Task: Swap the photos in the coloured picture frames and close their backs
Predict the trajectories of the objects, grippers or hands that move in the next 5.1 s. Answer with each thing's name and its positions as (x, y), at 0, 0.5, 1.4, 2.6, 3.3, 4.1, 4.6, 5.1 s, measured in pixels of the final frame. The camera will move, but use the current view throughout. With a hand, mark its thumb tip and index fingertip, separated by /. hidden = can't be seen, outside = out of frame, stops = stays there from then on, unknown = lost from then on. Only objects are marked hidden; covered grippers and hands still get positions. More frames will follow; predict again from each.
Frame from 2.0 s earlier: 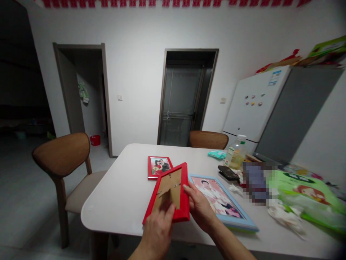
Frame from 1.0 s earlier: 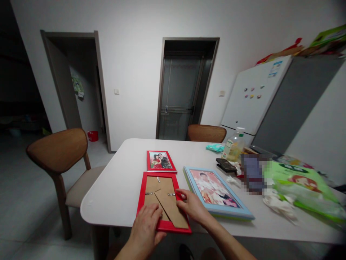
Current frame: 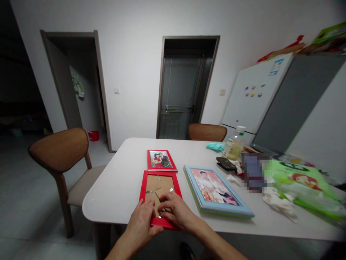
large brown backing board: (161, 194) (161, 194) (161, 194) (146, 192) (122, 197) (116, 194) stops
purple wedding photo with cream backing sheet: hidden hidden hidden (167, 182) (167, 182) (138, 191) stops
left hand: (159, 231)/(157, 209) (157, 228)/(157, 206) (161, 228)/(160, 207) (138, 192)/(135, 183) (134, 200)/(133, 187) (125, 199)/(124, 188) (124, 208)/(124, 199) (144, 216)/(147, 196)
right hand: (163, 214)/(157, 213) (155, 196)/(153, 195) (159, 183)/(156, 179) (164, 191)/(162, 183) (179, 190)/(179, 174) (181, 192)/(178, 182) (180, 193)/(177, 188) unknown

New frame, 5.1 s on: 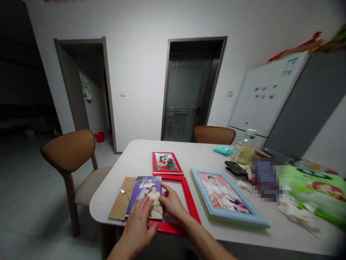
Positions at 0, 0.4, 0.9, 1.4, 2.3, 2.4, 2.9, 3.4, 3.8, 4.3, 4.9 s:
large brown backing board: (124, 199) (124, 199) (124, 199) (124, 199) (124, 199) (124, 199) (129, 200) (134, 192) (166, 193) (170, 197) (169, 197)
purple wedding photo with cream backing sheet: (146, 196) (151, 181) (179, 199) (174, 199) (170, 198) (170, 198) (173, 200) (173, 200) (173, 200) hidden hidden
left hand: (151, 220)/(154, 200) (146, 188)/(147, 178) (159, 209)/(157, 194) (163, 224)/(163, 207) (166, 221)/(171, 221) (167, 221)/(172, 220) (121, 223)/(123, 204) (131, 215)/(131, 191) (160, 218)/(160, 193) (167, 220)/(168, 208) (171, 231)/(168, 210)

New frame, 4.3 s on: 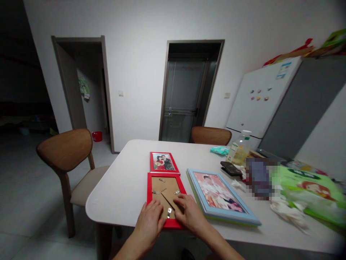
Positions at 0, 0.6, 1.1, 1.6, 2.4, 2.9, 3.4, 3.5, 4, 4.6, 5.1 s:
large red picture frame: (167, 198) (167, 197) (166, 197) (166, 197) (164, 198) (164, 199) (166, 200) (166, 201) (166, 197) (204, 178) (218, 188)
purple wedding photo with cream backing sheet: hidden hidden hidden hidden hidden hidden hidden hidden hidden (204, 177) (218, 187)
left hand: (163, 219)/(165, 208) (166, 229)/(164, 210) (165, 229)/(163, 210) (165, 229)/(163, 205) (161, 230)/(161, 205) (161, 232)/(160, 207) (159, 234)/(160, 206) (160, 236)/(160, 208) (164, 226)/(169, 208) (194, 185)/(183, 172) (208, 205)/(203, 191)
right hand: (178, 211)/(172, 203) (178, 194)/(177, 195) (174, 212)/(167, 208) (171, 218)/(165, 219) (154, 192)/(154, 194) (156, 189)/(154, 188) (162, 176)/(164, 178) (163, 174)/(164, 178) (189, 183)/(186, 181) (215, 185)/(214, 175) (235, 187)/(229, 182)

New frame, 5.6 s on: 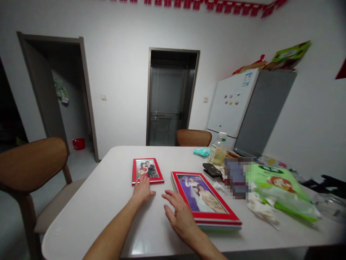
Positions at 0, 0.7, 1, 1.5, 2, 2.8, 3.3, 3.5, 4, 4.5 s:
small red picture frame: (146, 170) (146, 216) (142, 187) (142, 203) (144, 208) stops
photo of couple in red dress and dark suit: (146, 170) (146, 213) hidden hidden hidden hidden hidden hidden hidden hidden
left hand: (156, 191)/(152, 177) (152, 257)/(156, 242) (132, 214)/(132, 196) (126, 230)/(119, 210) (128, 244)/(125, 221) (134, 246)/(133, 217) (133, 245)/(131, 217) (133, 245)/(132, 216) (133, 246)/(134, 220) (134, 247)/(133, 231)
right hand: (168, 206)/(162, 196) (165, 210)/(164, 197) (159, 203)/(159, 190) (148, 218)/(146, 208) (151, 224)/(145, 214) (158, 204)/(154, 201) (159, 201)/(158, 202) (159, 200)/(158, 201) (137, 200)/(139, 203) (138, 191)/(139, 192)

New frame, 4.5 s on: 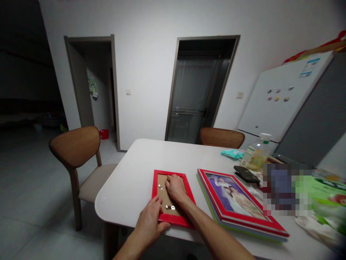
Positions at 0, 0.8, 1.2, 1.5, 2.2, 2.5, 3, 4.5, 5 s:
small brown backing board: (170, 196) (172, 194) (172, 193) (169, 194) (146, 193) (137, 190) (132, 194) stops
photo of couple in red dress and dark suit: hidden hidden hidden hidden (173, 197) (173, 197) (176, 192) (155, 194) (160, 176)
white paper sheet: hidden hidden hidden hidden (137, 179) (128, 175) (129, 181) stops
left hand: (166, 226)/(165, 212) (167, 225)/(166, 208) (163, 206)/(161, 191) (160, 197)/(159, 190) (133, 188)/(131, 184) (122, 186)/(122, 183) (171, 211)/(169, 193) (155, 216)/(156, 200) (157, 185)/(157, 177)
right hand: (166, 180)/(166, 181) (177, 202)/(176, 194) (179, 197)/(176, 190) (175, 199)/(172, 189) (189, 198)/(187, 188) (192, 198)/(189, 188) (192, 191)/(195, 177) (175, 198)/(173, 187) (173, 184)/(172, 178)

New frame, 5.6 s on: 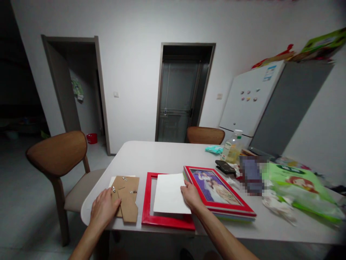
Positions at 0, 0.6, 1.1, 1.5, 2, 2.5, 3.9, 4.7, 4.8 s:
small brown backing board: (124, 196) (129, 198) (129, 204) (112, 192) (109, 199) (108, 201) stops
photo of couple in red dress and dark suit: (171, 193) (164, 194) (167, 195) stops
white paper sheet: (112, 182) (112, 182) (112, 182) (112, 182) (112, 182) (128, 197) (131, 196) (169, 194) (169, 195)
left hand: (118, 198)/(114, 188) (121, 192)/(116, 186) (121, 191)/(118, 194) (107, 188)/(105, 192) (108, 193)/(105, 184) (131, 225)/(137, 221) (132, 209)/(131, 215) (176, 219)/(173, 205) (174, 223)/(171, 212)
right hand: (181, 188)/(176, 181) (173, 188)/(171, 183) (176, 187)/(173, 183) (176, 186)/(174, 182) (170, 194)/(170, 189) (164, 219)/(163, 206) (170, 228)/(168, 217) (186, 196)/(183, 185) (186, 197)/(181, 187)

